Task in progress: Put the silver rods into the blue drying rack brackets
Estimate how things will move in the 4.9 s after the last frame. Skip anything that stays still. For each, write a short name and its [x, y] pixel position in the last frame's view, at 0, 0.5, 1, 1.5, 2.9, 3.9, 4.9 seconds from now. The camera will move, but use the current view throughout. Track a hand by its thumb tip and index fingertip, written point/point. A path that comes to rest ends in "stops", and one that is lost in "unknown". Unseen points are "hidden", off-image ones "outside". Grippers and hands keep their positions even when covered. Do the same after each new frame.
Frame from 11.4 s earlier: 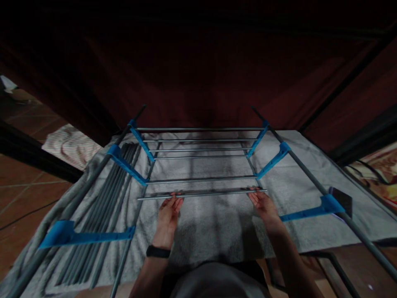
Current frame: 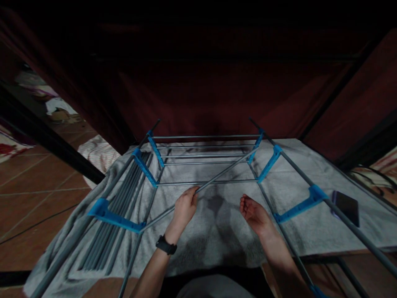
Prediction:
silver metal rod: [205, 185] [208, 201] [219, 202] [218, 201] [214, 200] [211, 202] [202, 191]
left hand: [199, 197]/[200, 189] [200, 206]/[209, 202] [175, 207]/[185, 203] [167, 205]/[165, 201] [171, 199]/[167, 202] [166, 204]/[161, 204] [163, 201]/[161, 199]
right hand: [242, 202]/[246, 197] [247, 197]/[250, 196] [256, 200]/[259, 201] unknown

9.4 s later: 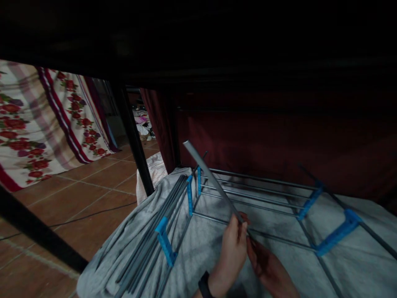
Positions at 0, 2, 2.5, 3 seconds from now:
silver metal rod: [228, 201] [251, 256] stops
left hand: [245, 220]/[248, 220] [211, 250]/[218, 242] [212, 249]/[218, 242] [199, 243]/[205, 236]

